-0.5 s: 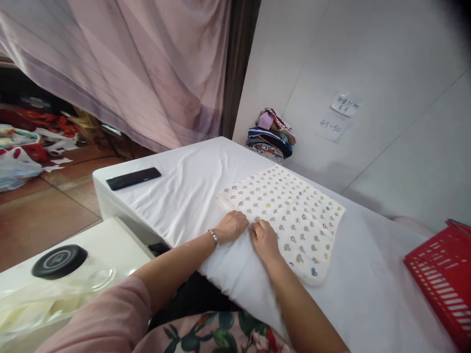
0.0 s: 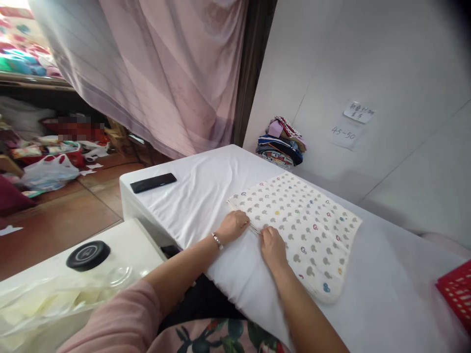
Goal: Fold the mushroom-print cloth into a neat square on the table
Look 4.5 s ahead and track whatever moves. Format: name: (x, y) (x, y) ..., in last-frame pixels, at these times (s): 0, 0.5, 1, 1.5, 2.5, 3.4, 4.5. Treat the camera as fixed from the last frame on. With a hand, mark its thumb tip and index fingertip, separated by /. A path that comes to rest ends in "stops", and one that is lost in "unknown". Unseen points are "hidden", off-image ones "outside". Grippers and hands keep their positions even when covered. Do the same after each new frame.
left hand: (248, 224)/(248, 225) (246, 219)/(249, 220) (252, 224)/(251, 228) (250, 223)/(248, 227) (244, 221)/(249, 222) (266, 238)/(268, 238) (266, 235)/(267, 237)
right hand: (266, 236)/(261, 239) (264, 235)/(261, 238) (264, 234)/(261, 235) (264, 234)/(260, 235) (262, 237)/(257, 231) (281, 253)/(280, 258) (283, 250)/(277, 249)

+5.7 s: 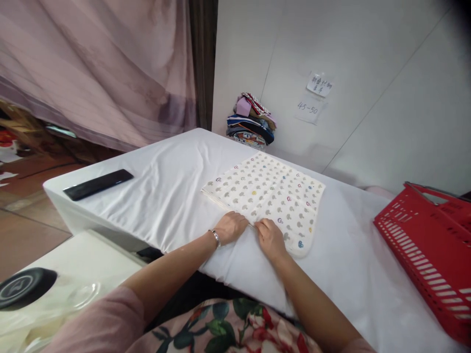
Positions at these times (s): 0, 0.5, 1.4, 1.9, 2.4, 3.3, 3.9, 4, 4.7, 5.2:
left hand: (245, 224)/(244, 229) (246, 225)/(246, 227) (241, 218)/(244, 217) (241, 216)/(242, 216) (238, 217)/(237, 220) (247, 222)/(251, 221) (267, 236)/(269, 236) (268, 235)/(269, 236) (278, 249)/(281, 244) (276, 241)/(282, 245)
right hand: (259, 228)/(253, 225) (256, 228)/(252, 226) (257, 226)/(254, 229) (257, 225)/(254, 227) (255, 228)/(250, 224) (311, 262)/(303, 252) (294, 251)/(288, 249) (295, 251)/(289, 248) (293, 253)/(287, 249) (314, 237)/(313, 233)

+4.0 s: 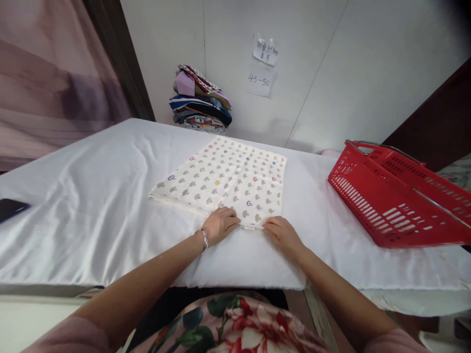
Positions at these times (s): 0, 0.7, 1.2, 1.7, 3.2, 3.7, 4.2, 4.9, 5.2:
cream mushroom-print cloth: (230, 177) (230, 177) (229, 177) (228, 177) (213, 196) (227, 194) (222, 64) (223, 168) (223, 175)
left hand: (238, 223)/(240, 223) (250, 233)/(253, 227) (248, 226)/(254, 227) (244, 226)/(252, 226) unknown
right hand: (266, 229)/(261, 228) (265, 232)/(259, 230) (282, 210)/(281, 207) (275, 200)/(273, 207) (287, 187)/(287, 184) (323, 169)/(320, 164) (338, 31)/(349, 14) (282, 204)/(283, 200) (274, 213)/(275, 212)

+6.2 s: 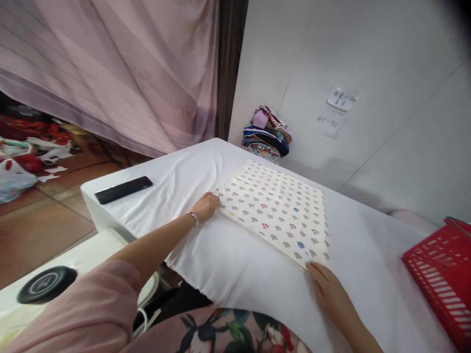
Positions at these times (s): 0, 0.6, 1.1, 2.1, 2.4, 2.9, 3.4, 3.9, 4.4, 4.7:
left hand: (214, 206)/(219, 209) (257, 235)/(264, 232) (313, 260)/(315, 261) (321, 271)/(318, 278) (324, 282)/(321, 286) (327, 309)/(324, 284) (323, 305)/(320, 287) (292, 255)/(297, 252) (291, 248)/(291, 250) (288, 246)/(289, 247)
right hand: (320, 284)/(307, 266) (331, 279)/(326, 263) (329, 276)/(323, 265) (331, 275)/(329, 267) (333, 278)/(329, 270) (329, 278)/(326, 270) (322, 276)/(320, 274) (327, 278)/(324, 262) (326, 279)/(320, 264) (323, 277)/(316, 260)

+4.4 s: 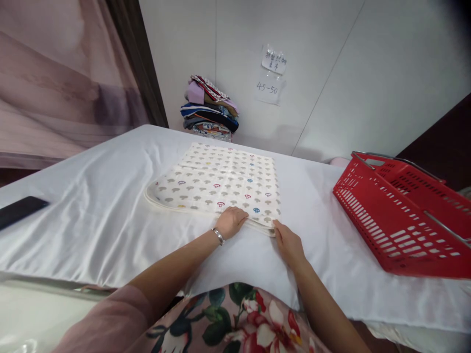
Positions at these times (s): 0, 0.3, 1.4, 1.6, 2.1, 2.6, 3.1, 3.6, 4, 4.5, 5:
left hand: (245, 218)/(247, 219) (243, 217)/(245, 218) (242, 220)/(244, 224) (243, 219)/(244, 221) (240, 215)/(243, 217) (237, 221)/(239, 221) (236, 222)/(239, 223) (234, 225)/(239, 224) (246, 226)/(247, 226) (252, 226)/(253, 227) (253, 230)/(253, 231)
right hand: (277, 231)/(273, 222) (275, 230)/(268, 220) (260, 221)/(252, 218) (256, 225)/(249, 219) (252, 218)/(247, 217) (252, 217)/(248, 219) (251, 218)/(248, 218) (251, 222)/(245, 221) (254, 220)/(247, 220) (259, 219)/(253, 222) (263, 223)/(255, 225)

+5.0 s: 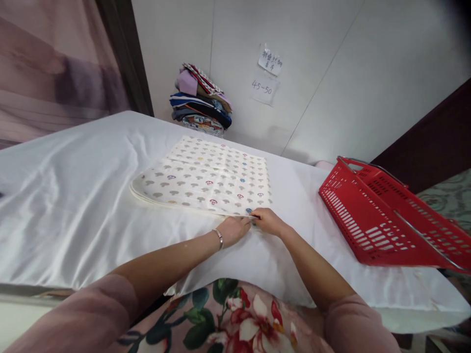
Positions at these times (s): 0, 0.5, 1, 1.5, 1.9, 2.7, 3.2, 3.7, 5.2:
left hand: (246, 228)/(246, 229) (240, 231)/(243, 230) (214, 223)/(220, 218) (212, 221)/(212, 223) (208, 223)/(214, 220) (175, 220)/(182, 219) (178, 220)/(182, 220) (173, 218)/(177, 216) (205, 218)/(207, 220)
right hand: (255, 220)/(248, 222) (252, 226)/(244, 224) (237, 220)/(230, 218) (237, 220)/(230, 217) (238, 227)/(229, 220) (244, 228)/(230, 222) (215, 228)/(208, 214) (193, 231)/(190, 213) (217, 213)/(210, 216)

